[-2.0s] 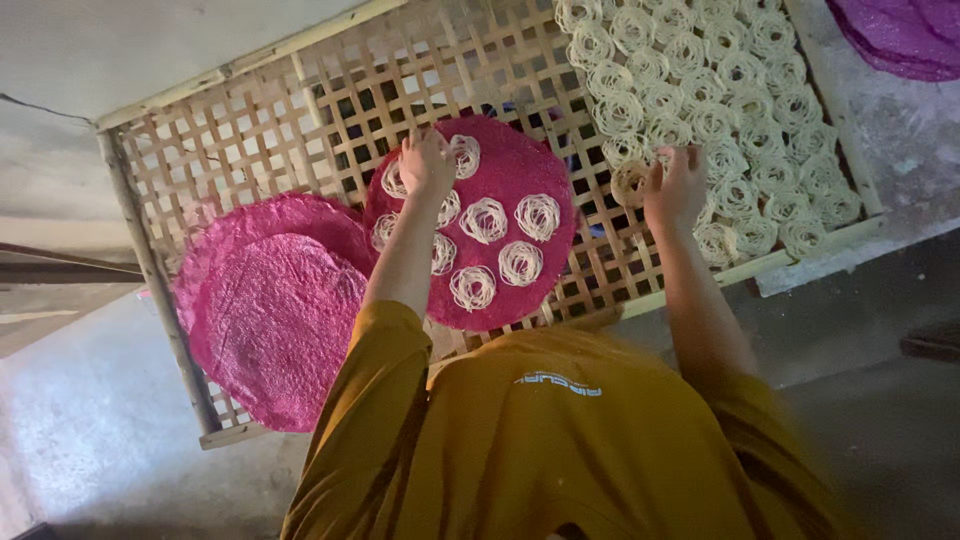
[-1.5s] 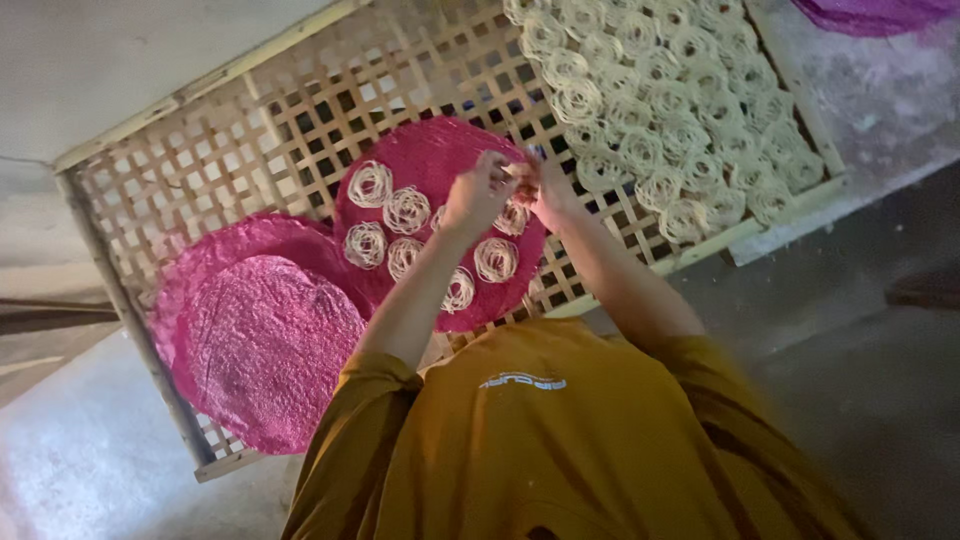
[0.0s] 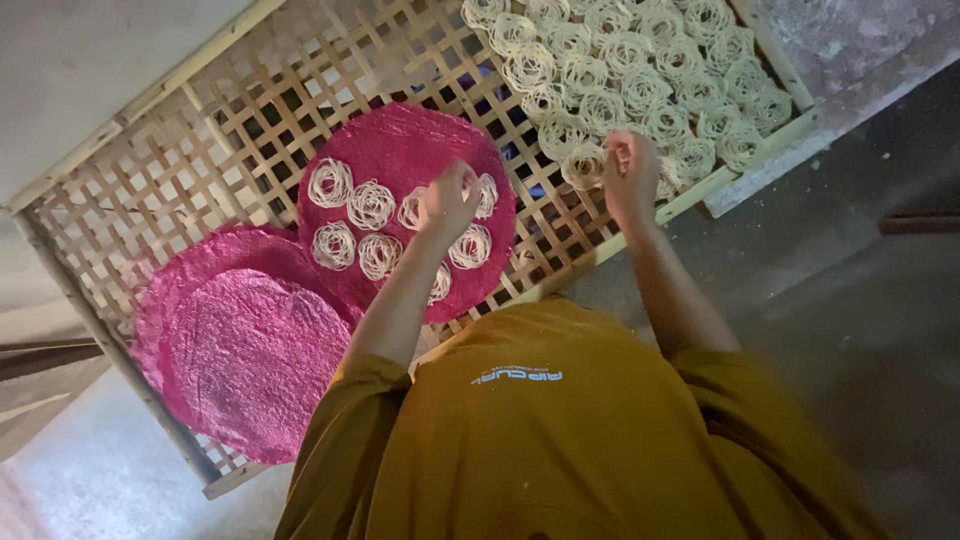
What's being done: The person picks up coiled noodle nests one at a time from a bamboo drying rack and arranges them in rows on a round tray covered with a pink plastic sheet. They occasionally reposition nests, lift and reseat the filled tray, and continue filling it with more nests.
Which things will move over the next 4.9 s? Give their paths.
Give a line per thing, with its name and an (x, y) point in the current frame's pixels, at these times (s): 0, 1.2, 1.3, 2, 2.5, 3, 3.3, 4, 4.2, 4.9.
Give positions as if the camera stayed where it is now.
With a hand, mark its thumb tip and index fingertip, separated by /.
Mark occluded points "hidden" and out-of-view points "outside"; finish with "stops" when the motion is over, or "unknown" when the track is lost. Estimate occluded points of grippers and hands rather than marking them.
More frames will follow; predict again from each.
coiled noodle nest: (477, 195) (609, 189) (609, 186) (614, 193) stops
coiled noodle nest: (418, 208) (429, 208) (430, 206) (586, 216) (628, 220) stops
coiled noodle nest: (470, 246) (470, 246) (470, 246) (470, 246) (470, 246) (470, 246) (470, 246) (479, 261) (483, 267) outside
left hand: (476, 187)/(471, 183) (420, 201)/(410, 191) (423, 202)/(414, 193) (519, 249)/(522, 227) (467, 250)/(457, 229) (466, 251)/(454, 239) (471, 253)/(458, 244) (487, 260)/(479, 255) (496, 257)/(494, 258) (346, 196)/(313, 189)
right hand: (603, 152)/(602, 142) (621, 180)/(641, 159) (609, 180)/(623, 162) (592, 208)/(586, 200) (633, 227)/(643, 205) (662, 226)/(673, 217) (645, 245)/(645, 250) (635, 251)/(637, 249) (619, 255)/(635, 246) outside

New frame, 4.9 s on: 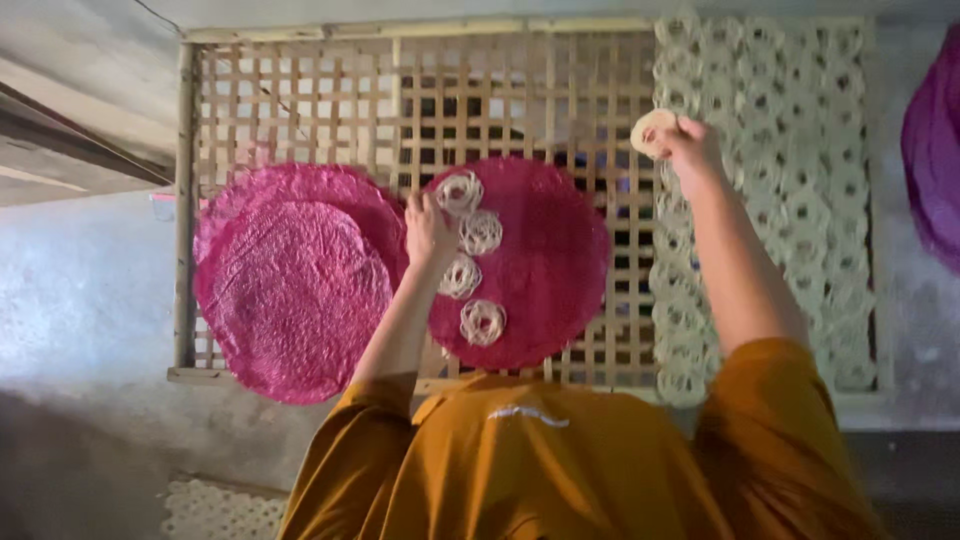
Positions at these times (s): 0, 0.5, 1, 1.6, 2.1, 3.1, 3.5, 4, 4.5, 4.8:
coiled noodle nest: (654, 133) (633, 33) hidden hidden hidden (640, 38) stops
coiled noodle nest: (459, 192) (460, 199) (458, 179) (544, 142) (576, 125) (587, 142) (645, 128) (625, 71) (630, 93) (641, 83)
coiled noodle nest: (480, 233) (480, 233) (480, 233) (480, 233) (502, 166) (513, 204) (491, 183) (482, 202) (484, 213) (494, 218)
left hand: (453, 217)/(431, 194) (450, 209)/(432, 195) (474, 163)/(466, 171) (476, 172)/(465, 131) (404, 153)/(405, 129) (522, 191)/(541, 197) (500, 172)/(508, 155) (482, 207)/(488, 183) (486, 214)/(492, 194) (491, 216)/(496, 197)
right hand: (652, 123)/(651, 122) (623, 19)/outside (571, 54)/(577, 39) (558, 125)/(551, 119) (589, 94)/(580, 99) (616, 123)/(611, 113) (662, 113)/(655, 104) (628, 47)/(628, 23) (637, 76)/(645, 54) (647, 68)/(647, 40)

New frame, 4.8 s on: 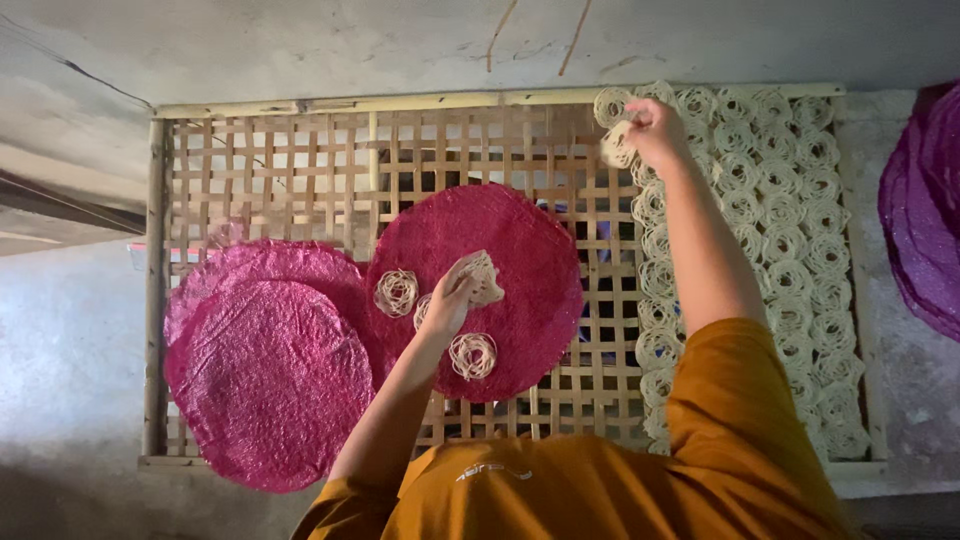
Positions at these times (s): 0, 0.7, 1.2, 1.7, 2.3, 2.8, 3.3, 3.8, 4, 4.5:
coiled noodle nest: (477, 279) (478, 275) (507, 261) (607, 196) (614, 174) stops
coiled noodle nest: (396, 293) (396, 293) (396, 293) (396, 293) (396, 293) (398, 285) (393, 294) (393, 292) (385, 298) (374, 312)
left hand: (474, 275)/(480, 255) (468, 269)/(482, 247) (496, 249)/(513, 225) (479, 273)/(485, 256) (405, 315)/(407, 299) (400, 268)/(407, 245) (389, 279)/(390, 268) (396, 268)/(398, 264) (379, 278)/(382, 275) (388, 286)/(386, 264)
right hand: (623, 131)/(622, 103) (626, 122)/(626, 98) (532, 244)/(525, 240) (601, 185)/(600, 185) (629, 161)/(634, 150) (508, 236)/(511, 225) (474, 279)/(474, 263) (476, 277)/(477, 256) (473, 277)/(478, 257) (472, 264)/(477, 264)

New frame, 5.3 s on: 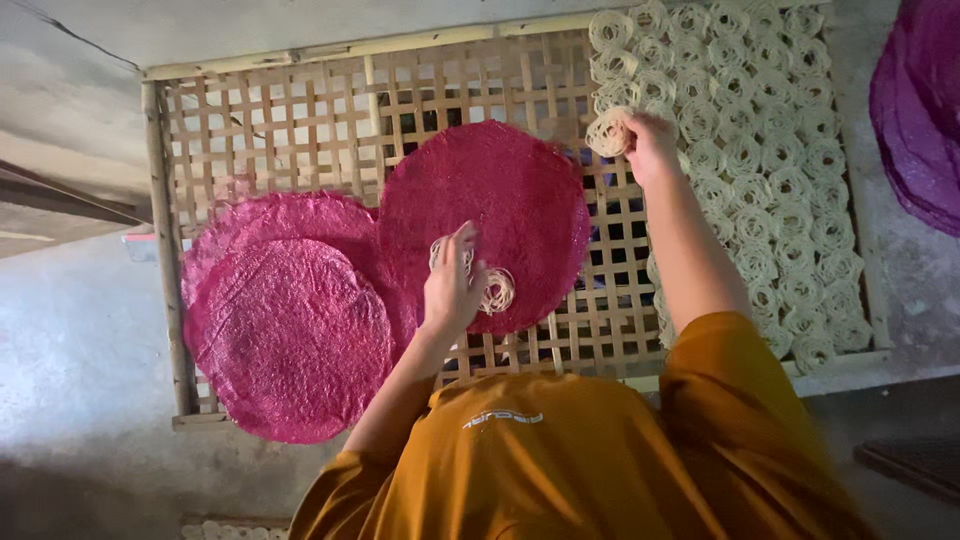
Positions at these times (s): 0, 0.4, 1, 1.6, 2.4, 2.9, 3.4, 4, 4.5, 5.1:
coiled noodle nest: (446, 256) (446, 256) (453, 251) (456, 259) (530, 258) (619, 164) (620, 172) stops
coiled noodle nest: (494, 289) (494, 289) (494, 289) (494, 289) (494, 289) (494, 289) (494, 291) (500, 294) (499, 333) (578, 270)
left hand: (477, 262)/(464, 224) (440, 281)/(425, 252) (446, 241)/(438, 233) (449, 257)/(452, 256) (522, 303)/(533, 277) (494, 295)/(499, 271) (482, 286)/(480, 258) (495, 295)/(490, 280) (501, 317)/(504, 302) (541, 320)/(553, 292)
right hand: (624, 102)/(629, 101) (622, 122)/(632, 100) (494, 241)/(489, 225) (495, 241)/(494, 226) (530, 251)/(526, 247) (617, 153)/(622, 144) (630, 174)/(647, 146) (532, 290)/(523, 274) (551, 285)/(547, 279) (586, 257)/(574, 264)

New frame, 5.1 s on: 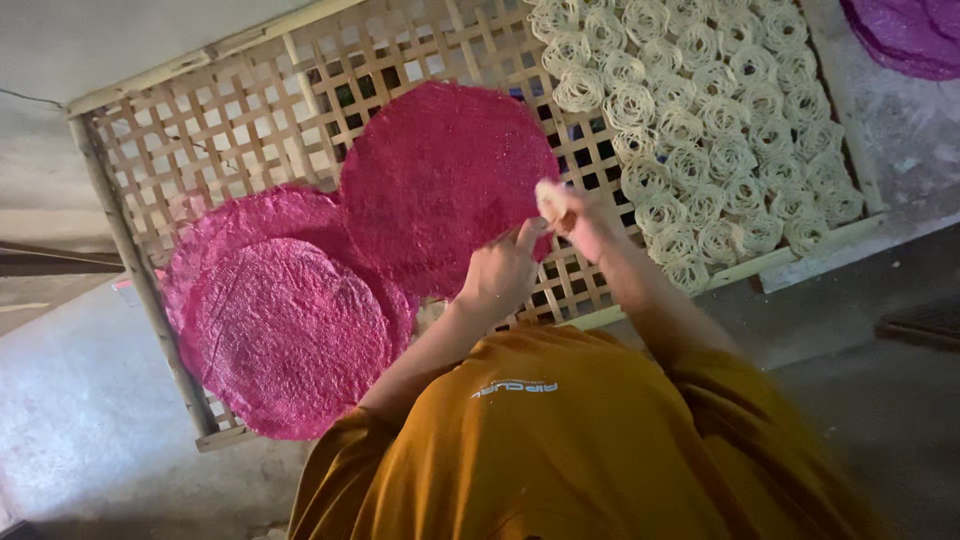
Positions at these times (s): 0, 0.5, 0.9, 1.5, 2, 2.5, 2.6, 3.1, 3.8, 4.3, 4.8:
coiled noodle nest: (552, 201) (586, 121) (586, 121) (582, 119) stops
round pink plastic sheet: (449, 189) (449, 189) (449, 189) (445, 170) (281, 303) (297, 317) (291, 303) (292, 304) (399, 179) outside outside
stack of pink plastic sheets: (282, 312) (282, 312) (282, 312) (282, 312) (282, 312) (288, 303) (289, 300) (289, 312) (406, 190) outside outside
left hand: (523, 259)/(529, 227) (457, 266)/(465, 240) (442, 270)/(443, 237) (362, 176)/(345, 168) (219, 351)/(204, 351) (249, 378)/(216, 386) (240, 377)/(207, 386) (264, 352)/(214, 379) (313, 273)/(309, 228) outside (923, 44)/(909, 45)
right hand: (557, 186)/(548, 197) (594, 109)/(599, 95) (596, 114)/(603, 96) (529, 185)/(529, 173) (371, 218)/(361, 195) (315, 271)/(317, 226) (308, 258)/(324, 233) (342, 263)/(358, 220) (529, 170)/(558, 114) outside outside

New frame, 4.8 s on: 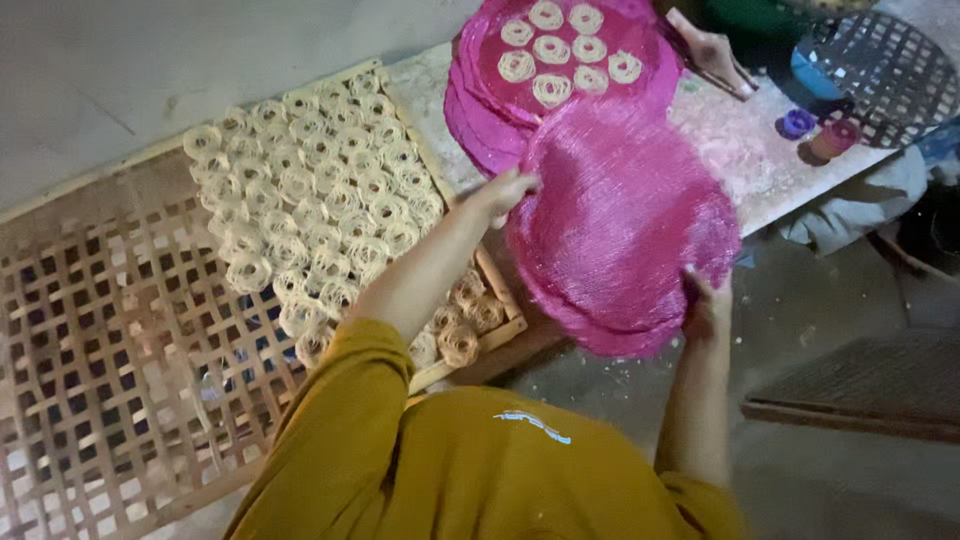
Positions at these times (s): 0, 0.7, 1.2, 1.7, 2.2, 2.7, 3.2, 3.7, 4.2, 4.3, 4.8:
round pink plastic sheet: (624, 225) (600, 243) stops
stack of pink plastic sheets: (624, 231) (600, 246) stops
pink sheets with noodle nests: (562, 57) (567, 53) (554, 35) (562, 50) (556, 1) (304, 125) outside (49, 382) (37, 390) stops
coiled noodle nest: (590, 79) (590, 79) (590, 74) (591, 69) hidden hidden hidden (104, 341) (95, 347) (96, 345) (95, 318)
left hand: (546, 177)/(547, 178) (412, 277)/(409, 255) (390, 290)/(386, 272) (381, 297)/(377, 275) (388, 281)/(384, 263) (387, 223)/(452, 218) outside (16, 477)/outside (24, 487)/outside (23, 503)/outside outside
right hand: (683, 267)/(714, 242) (591, 104)/(597, 106) (603, 49)/(596, 50) (604, 72)/(608, 77) outside unknown

